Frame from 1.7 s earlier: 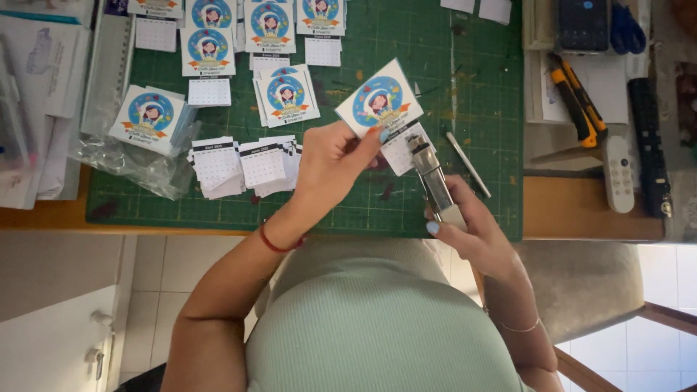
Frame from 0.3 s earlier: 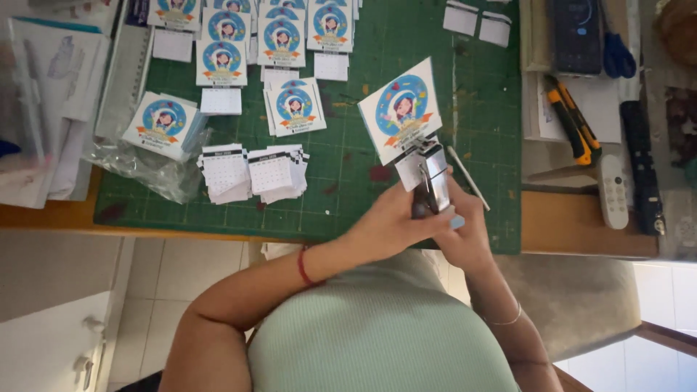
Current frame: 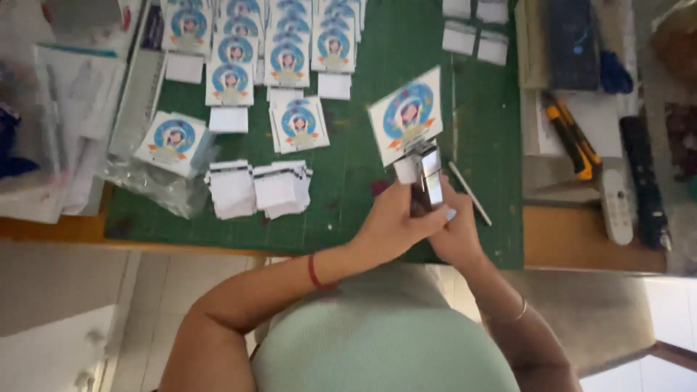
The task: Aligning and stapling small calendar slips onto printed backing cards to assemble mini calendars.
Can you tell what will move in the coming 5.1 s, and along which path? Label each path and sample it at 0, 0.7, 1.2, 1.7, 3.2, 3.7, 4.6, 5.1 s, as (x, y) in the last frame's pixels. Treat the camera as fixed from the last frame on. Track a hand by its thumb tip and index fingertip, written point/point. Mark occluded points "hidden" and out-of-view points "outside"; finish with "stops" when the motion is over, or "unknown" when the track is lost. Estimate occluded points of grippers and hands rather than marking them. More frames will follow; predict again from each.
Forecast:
metal plier stapler: (429, 182) (438, 191) (510, 155) (505, 155) (512, 154) stops
printed card with calendar pad attached: (409, 122) (378, 97) (325, 24) (331, 69) stops
small stack of printed backing cards: (298, 124) (298, 124) (298, 124) (298, 124) (297, 117) (286, 111) (282, 101) (268, 94)
left hand: (448, 206)/(431, 189) (365, 97)/(371, 87) (292, 24)/(291, 21) (320, 50)/(329, 32) (292, 130)/(275, 92) (265, 110)/(267, 101) (260, 81)/(263, 84) (237, 76)/(229, 83)
right hand: (414, 203)/(416, 186) (428, 218)/(444, 182) (493, 180)/(517, 165) (491, 175)/(523, 157) (501, 172)/(531, 153) stops

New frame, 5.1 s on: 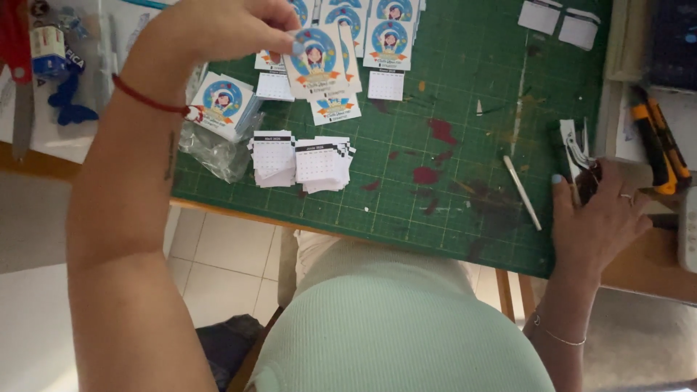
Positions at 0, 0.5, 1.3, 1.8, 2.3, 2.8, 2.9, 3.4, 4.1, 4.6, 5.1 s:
small stack of printed backing cards: (325, 72) (333, 102) (331, 72) (218, 95) (224, 97) stops
printed backing card: hidden hidden hidden hidden (202, 52) (395, 126) (405, 141) stops
slim silver craft knife: (522, 193) (522, 193) (522, 193) (522, 193) (522, 193) (522, 193) (522, 193) (517, 176) (586, 58) (572, 49) (594, 34)
small stack of calendar slips: (538, 15) (538, 15) (538, 15) (538, 15) (538, 15) (538, 15) (538, 15) (538, 15) (553, 15) (553, 14) outside
left hand: (294, 50)/(285, 57) (313, 92)/(314, 75) (311, 69)/(313, 59) (196, 90)/(193, 79) (177, 48)/(181, 51) (392, 104)/(398, 107) (409, 117)/(413, 120) (462, 88)/(461, 73) (518, 21)/(544, 9) (530, 17)/(543, 11) outside/(536, 5)
right hand: (563, 180)/(601, 166) (563, 179)/(601, 166) (562, 180)/(605, 164) (559, 179)/(602, 164) (559, 182)/(600, 168) (590, 147)/(618, 126) (607, 141)/(625, 121) (536, 193)/(551, 199) (611, 71)/(610, 74) (600, 66)/(601, 69) (619, 55)/(621, 55)

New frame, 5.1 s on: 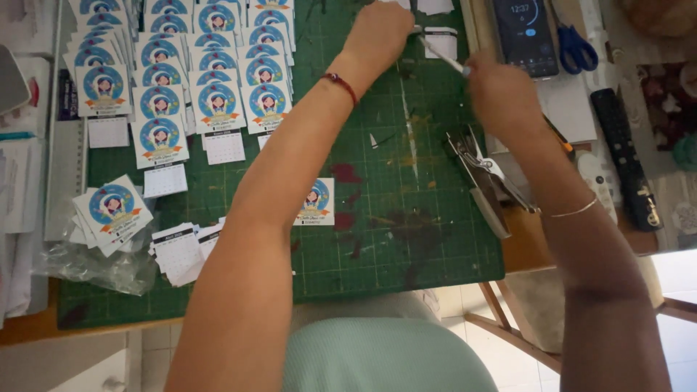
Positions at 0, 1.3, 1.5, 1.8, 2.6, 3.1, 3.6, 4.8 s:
slim silver craft knife: (446, 58) (389, 299) (399, 252) (430, 220) (442, 231) stops
small stack of calendar slips: (414, 28) (363, 270) (357, 265) (356, 263) (358, 266) stops
left hand: (393, 27)/(395, 37) (347, 279)/(350, 253) (343, 272)/(347, 265) (343, 272)/(349, 262) (343, 276)/(348, 268) (334, 278)/(340, 270) stops
right hand: (473, 74)/(475, 72) (387, 266)/(384, 260) (402, 270)/(402, 239) (436, 233)/(449, 229) (372, 271)/(364, 257) (372, 268)/(365, 264) (373, 270)/(365, 265) (373, 271)/(364, 260)

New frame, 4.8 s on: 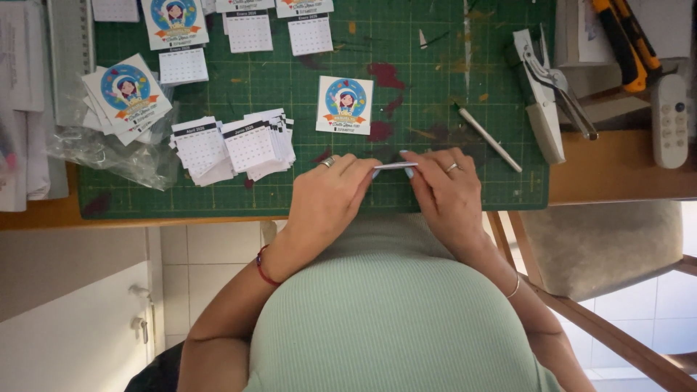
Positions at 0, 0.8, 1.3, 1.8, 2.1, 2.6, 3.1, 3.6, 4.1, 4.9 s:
small stack of calendar slips: (395, 167) (392, 172) (394, 167) (391, 168) (384, 159) (383, 157) (382, 165) (379, 163) (377, 162) (359, 163)
left hand: (371, 175)/(375, 168) (369, 176)/(374, 181) (374, 173)/(382, 169) (374, 171)/(384, 166) (367, 164)/(372, 161) (365, 161)/(370, 157) (365, 165)/(369, 172) (366, 162)/(368, 174) (362, 162)/(366, 169) (337, 164)/(334, 179)
right hand: (414, 170)/(405, 157) (412, 173)/(414, 184) (412, 168)/(414, 177) (411, 164)/(404, 158) (404, 155)/(397, 151) (404, 155)/(397, 152) (403, 155)/(395, 143) (376, 178)/(373, 134) (369, 186)/(375, 131) (352, 104)/(358, 75)

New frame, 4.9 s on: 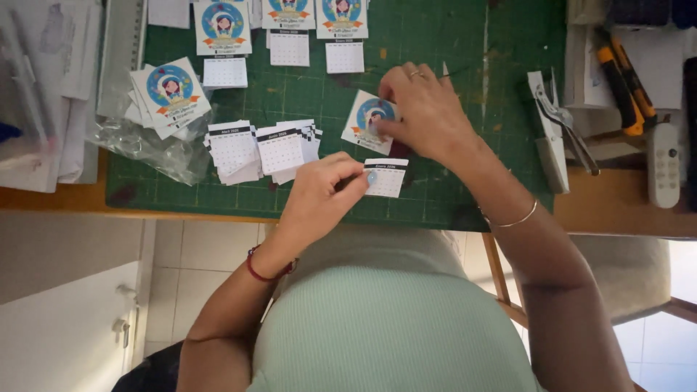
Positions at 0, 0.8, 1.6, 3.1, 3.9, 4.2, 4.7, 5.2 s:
printed backing card: (370, 121) (409, 103) (426, 140) (420, 127) (404, 118) (394, 111) (407, 123) (410, 120)
small stack of calendar slips: (384, 177) (390, 180) (404, 180) (415, 177) (432, 167) (430, 162) (432, 169) (433, 168)
left hand: (365, 177)/(360, 191) (370, 178)/(372, 187) (389, 171)/(387, 187) (412, 158)/(406, 174) (414, 142)/(411, 143) (403, 138)/(405, 134) (415, 148)/(413, 129) (417, 144)/(419, 137)
right hand: (378, 124)/(385, 98) (419, 95)/(414, 89) (425, 147)/(450, 96) (424, 160)/(414, 155) (427, 159)/(426, 167) stops

